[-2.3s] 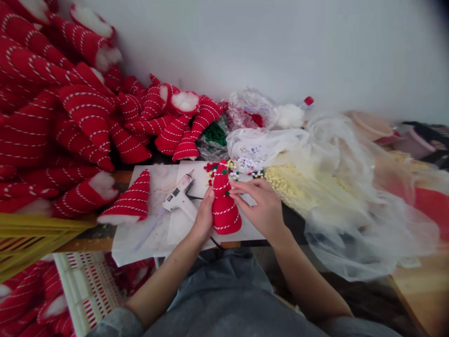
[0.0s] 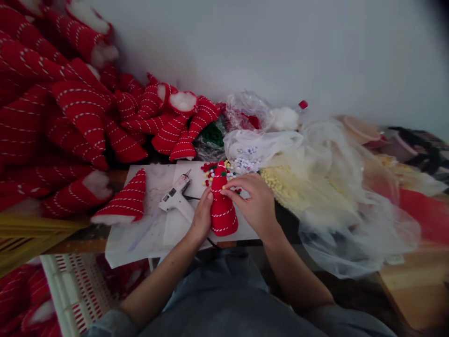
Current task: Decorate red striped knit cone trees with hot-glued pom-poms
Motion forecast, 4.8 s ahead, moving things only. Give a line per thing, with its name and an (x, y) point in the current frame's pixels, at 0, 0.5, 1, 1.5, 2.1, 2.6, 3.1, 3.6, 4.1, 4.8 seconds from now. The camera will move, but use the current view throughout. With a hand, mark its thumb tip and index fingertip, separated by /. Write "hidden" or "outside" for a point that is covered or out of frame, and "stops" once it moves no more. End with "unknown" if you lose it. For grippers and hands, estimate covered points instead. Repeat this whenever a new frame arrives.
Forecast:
yellow pom-pom: hidden hidden hidden hidden (252, 182) (246, 194) (236, 202) (233, 203) (233, 203) (230, 205)
right hand: (224, 184)/(224, 191) (258, 171)/(252, 171) (253, 178)/(255, 172) (255, 175)/(252, 174) (254, 188)/(251, 185) (250, 195)/(245, 193) (240, 201)/(232, 198) (239, 202)/(233, 202) (242, 201)/(235, 203) (234, 203)/(227, 206)

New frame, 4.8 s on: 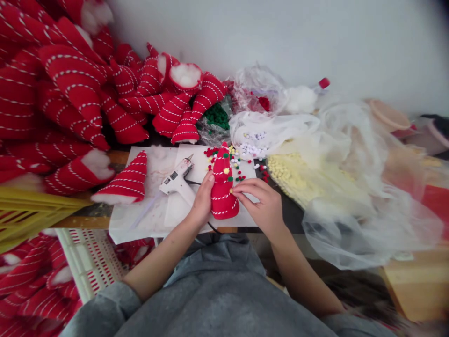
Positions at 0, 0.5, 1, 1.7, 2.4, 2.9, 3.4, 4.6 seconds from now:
yellow pom-pom: hidden (230, 199) (223, 198) (217, 197) (212, 196) (217, 196) (220, 197) (210, 196)
white pom-pom: hidden hidden hidden hidden (253, 172) (228, 192) (225, 194) (222, 192)
right hand: (235, 189)/(228, 192) (232, 200)/(229, 197) (225, 196)/(226, 197) (262, 168)/(254, 169) (253, 172)/(252, 165) (230, 193)/(227, 192) (230, 192)/(224, 194) (243, 193)/(234, 188)

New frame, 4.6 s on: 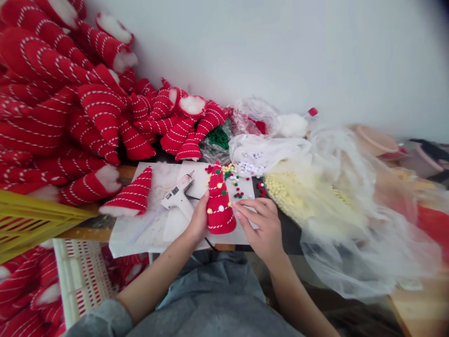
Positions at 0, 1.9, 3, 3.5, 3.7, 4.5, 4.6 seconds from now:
red striped knit cone tree: (133, 196) (133, 196) (126, 204) (84, 264) (150, 256) (155, 242) (129, 236)
left hand: (211, 190)/(219, 194) (95, 290)/(110, 291) (105, 193)/(135, 192) (55, 276)/(95, 242) (129, 263)/(156, 235) (133, 244)/(162, 233) (107, 237)/(135, 221)
right hand: (240, 210)/(231, 204) (256, 206)/(252, 205) (205, 250)/(204, 235) (258, 303)/(253, 300) outside (206, 233)/(211, 212) (185, 225)/(204, 200)

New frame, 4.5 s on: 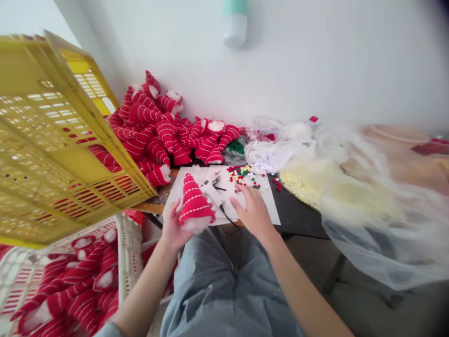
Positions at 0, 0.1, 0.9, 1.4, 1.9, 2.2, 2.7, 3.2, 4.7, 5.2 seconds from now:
red striped knit cone tree: (194, 203) (178, 201) (203, 175) (219, 187) (220, 187) (220, 187) (221, 187) (219, 186) (220, 188) (222, 189)
white hot glue gun: (210, 187) (210, 187) (306, 184) (258, 218) (259, 222) (258, 223) (257, 222) (262, 208) (273, 205) (253, 206)
left hand: (183, 197)/(199, 194) (168, 195)/(183, 188) (197, 167)/(207, 169) (216, 180)/(217, 179) (216, 182)/(217, 178) (216, 182)/(217, 178) (216, 182)/(218, 179) (213, 180)/(217, 179) (213, 180)/(219, 180) (215, 182)/(220, 178)
right hand: (229, 197)/(232, 187) (213, 201)/(227, 185) (287, 191)/(283, 189) (249, 224)/(247, 221) (250, 227)/(250, 228) (249, 228)/(249, 228) (250, 228)/(248, 229) (260, 213)/(252, 217) (261, 213)/(260, 213) (246, 215)/(244, 216)

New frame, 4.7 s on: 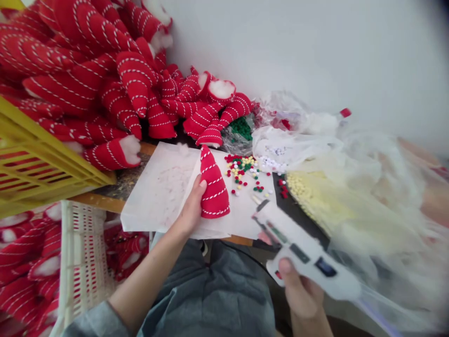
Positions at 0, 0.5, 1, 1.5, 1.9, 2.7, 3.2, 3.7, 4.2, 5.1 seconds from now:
white hot glue gun: (303, 252) (267, 242) (266, 239) (272, 256) (258, 250) (282, 259) (268, 232) (266, 232) (266, 224) (271, 235)
right hand: (277, 253)/(272, 249) (251, 248)/(248, 248) (252, 244)/(249, 251) (255, 259)/(249, 256) (240, 258)/(240, 258) (256, 256)/(252, 259) (256, 236)/(248, 240) (255, 237)/(250, 243) (256, 226)/(247, 232) (258, 236)/(248, 241)

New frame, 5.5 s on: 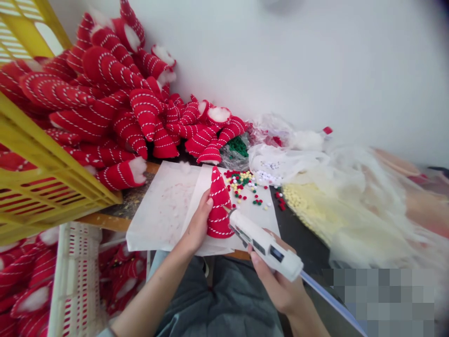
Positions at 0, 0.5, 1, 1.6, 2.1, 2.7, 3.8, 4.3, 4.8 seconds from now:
red striped knit cone tree: (220, 206) (220, 206) (220, 207) (219, 208) (219, 209) (220, 209) (205, 201) (200, 200) (182, 223)
white hot glue gun: (265, 245) (264, 243) (284, 238) (265, 222) (272, 225) (262, 206) (301, 224) (278, 228) (201, 192)
left hand: (211, 197)/(217, 186) (211, 196)/(217, 187) (210, 196)/(216, 189) (210, 197)/(217, 190) (209, 196)/(217, 189) (211, 198)/(218, 189) (196, 193)/(203, 194) (190, 192)/(198, 188) (182, 206)/(187, 206)
right hand: (253, 247)/(247, 256) (253, 246)/(253, 262) (264, 242)/(254, 240) (254, 230)/(250, 235) (258, 231)/(251, 232) (252, 214)/(247, 216) (293, 233)/(294, 229) (291, 240)/(281, 229) (201, 204)/(208, 192)

